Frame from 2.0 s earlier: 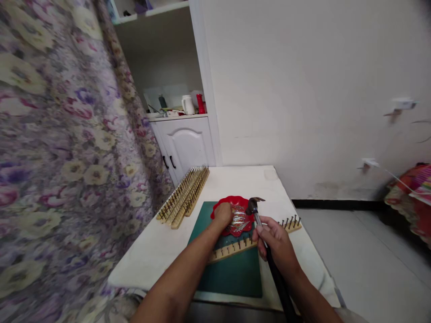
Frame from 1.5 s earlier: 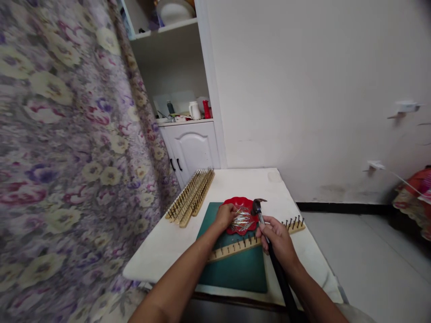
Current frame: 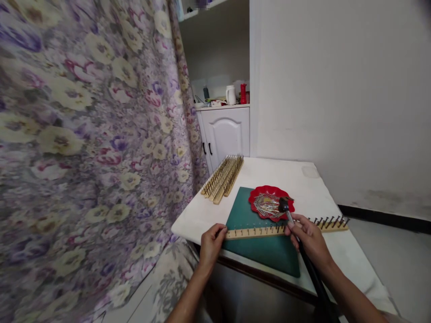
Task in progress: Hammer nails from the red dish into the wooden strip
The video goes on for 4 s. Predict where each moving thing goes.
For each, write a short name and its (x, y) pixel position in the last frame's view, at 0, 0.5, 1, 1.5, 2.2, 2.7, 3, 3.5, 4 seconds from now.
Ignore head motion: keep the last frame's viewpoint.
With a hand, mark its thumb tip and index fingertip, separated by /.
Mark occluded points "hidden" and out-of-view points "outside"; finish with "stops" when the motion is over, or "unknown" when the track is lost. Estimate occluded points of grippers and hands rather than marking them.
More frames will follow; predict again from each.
claw hammer with black handle: (300, 244) (297, 244) (287, 248) (245, 252) (241, 253) (242, 254) (256, 249) (306, 230) (332, 230)
left hand: (226, 229)/(228, 232) (227, 228)/(229, 231) (228, 229)/(231, 232) (227, 231)/(230, 235) (226, 231)/(229, 235) (226, 232)/(229, 235) (226, 234)/(229, 230) (227, 232)/(230, 227) (233, 233)/(235, 225)
right hand: (288, 221)/(288, 219) (286, 223)/(285, 220) (277, 229)/(274, 224) (234, 237)/(232, 235) (230, 238)/(229, 235) (232, 238)/(231, 237) (246, 233)/(244, 231) (297, 213)/(292, 205) (322, 210)/(316, 203)

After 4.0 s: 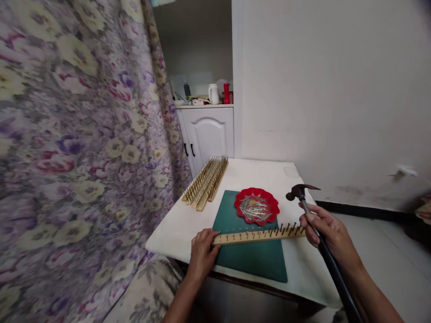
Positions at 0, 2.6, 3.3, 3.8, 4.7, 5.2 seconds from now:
claw hammer with black handle: (319, 235) (310, 230) (287, 250) (280, 257) (277, 260) (264, 268)
metal nail: hidden hidden (269, 239) (252, 241) (216, 247) (216, 246)
left hand: (218, 245)/(221, 235) (249, 206)/(250, 208) (267, 239)/(265, 239) (248, 239)/(248, 239) (215, 247)/(218, 251) (215, 248)/(218, 251)
right hand: (309, 215)/(302, 207) (300, 211)/(296, 208) (272, 232)/(272, 224) (267, 235)/(266, 227) (263, 240)/(262, 229) (251, 252)/(248, 243)

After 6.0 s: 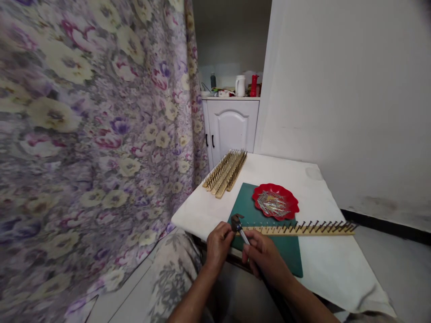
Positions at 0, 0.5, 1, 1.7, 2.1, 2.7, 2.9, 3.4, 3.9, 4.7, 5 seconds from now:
claw hammer with black handle: (254, 258) (272, 256) (327, 234) (334, 229) (328, 229) (323, 238) (314, 240) (301, 245) (296, 247) (242, 251) (244, 251)
metal nail: hidden hidden hidden hidden hidden (230, 205) (221, 223) (226, 226) (227, 227) stops
left hand: (231, 232)/(236, 235) (233, 231)/(235, 231) (239, 218)/(240, 218) unknown
right hand: (243, 245)/(241, 240) (261, 239)/(258, 235) (318, 213)/(313, 208) (325, 208)/(318, 206) (320, 208)/(315, 207) (313, 216)/(309, 212) (304, 219)/(301, 215) (291, 225)/(287, 219) (286, 227)/(283, 221) (233, 235)/(230, 231) (234, 236)/(231, 232)

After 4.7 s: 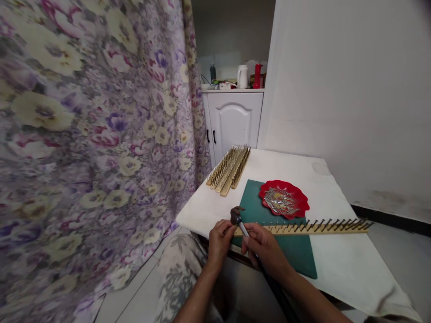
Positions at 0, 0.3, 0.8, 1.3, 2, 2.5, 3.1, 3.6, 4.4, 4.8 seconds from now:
claw hammer with black handle: (254, 253) (256, 253) (254, 255) (315, 227) (358, 219) (358, 219) (343, 226) (309, 236) (292, 245) (267, 260)
metal nail: hidden hidden hidden hidden hidden hidden (275, 201) (232, 228) (236, 229) (238, 231)
left hand: (235, 227)/(237, 230) (235, 228)/(237, 230) (234, 229)/(237, 230) (229, 225)/(229, 222) (279, 204)/(279, 206) unknown
right hand: (243, 236)/(240, 231) (244, 238)/(241, 233) (243, 240)/(240, 234) (305, 207)/(299, 200) (348, 197)/(340, 193) (348, 196)/(340, 193) (331, 202)/(325, 199) (298, 214)/(292, 209) (279, 224)/(275, 220) (255, 244)/(250, 238)

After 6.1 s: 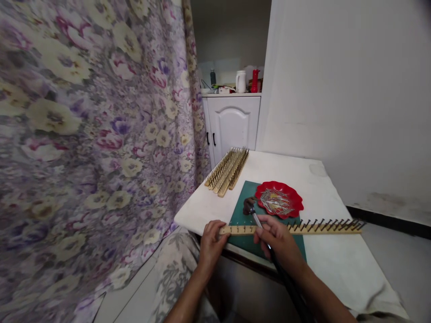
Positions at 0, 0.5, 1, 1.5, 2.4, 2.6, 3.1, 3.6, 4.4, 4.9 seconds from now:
claw hammer with black handle: (267, 243) (282, 235) (312, 225) (322, 221) (333, 220) (340, 216) (338, 213) (321, 225) (273, 244) (262, 249)
wooden strip with nails: (290, 230) (287, 230) (288, 228) (285, 226) (282, 223) stops
metal nail: hidden hidden hidden hidden hidden hidden hidden (236, 187) (224, 225) (227, 227)
left hand: (228, 233)/(227, 226) (227, 235)/(229, 227) (229, 234)/(231, 225) (231, 233)/(231, 227) (224, 221)/(224, 210) (261, 200)/(264, 202) (285, 197)/(281, 199) (238, 190)/(237, 191) (223, 223)/(224, 226) (227, 226)/(227, 229)
right hand: (256, 227)/(253, 223) (272, 216)/(268, 211) (302, 204)/(296, 198) (312, 201)/(307, 195) (323, 198)/(317, 193) (331, 196)/(325, 192) (329, 195)/(323, 192) (311, 203)/(304, 198) (264, 226)/(262, 220) (253, 231)/(251, 227)

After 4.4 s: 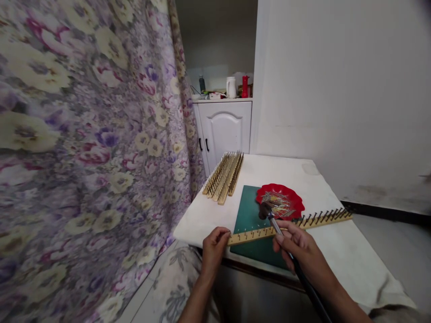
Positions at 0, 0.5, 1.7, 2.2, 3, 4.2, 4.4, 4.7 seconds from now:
claw hammer with black handle: (288, 250) (277, 257) (254, 269) (325, 265) (348, 255) (322, 270) stops
right hand: (277, 233)/(272, 226) (266, 239)/(262, 235) (243, 251)/(240, 244) (317, 250)/(306, 237) (342, 241)/(330, 232) (314, 255)/(308, 243) (313, 255)/(307, 245) (312, 257)/(306, 246)

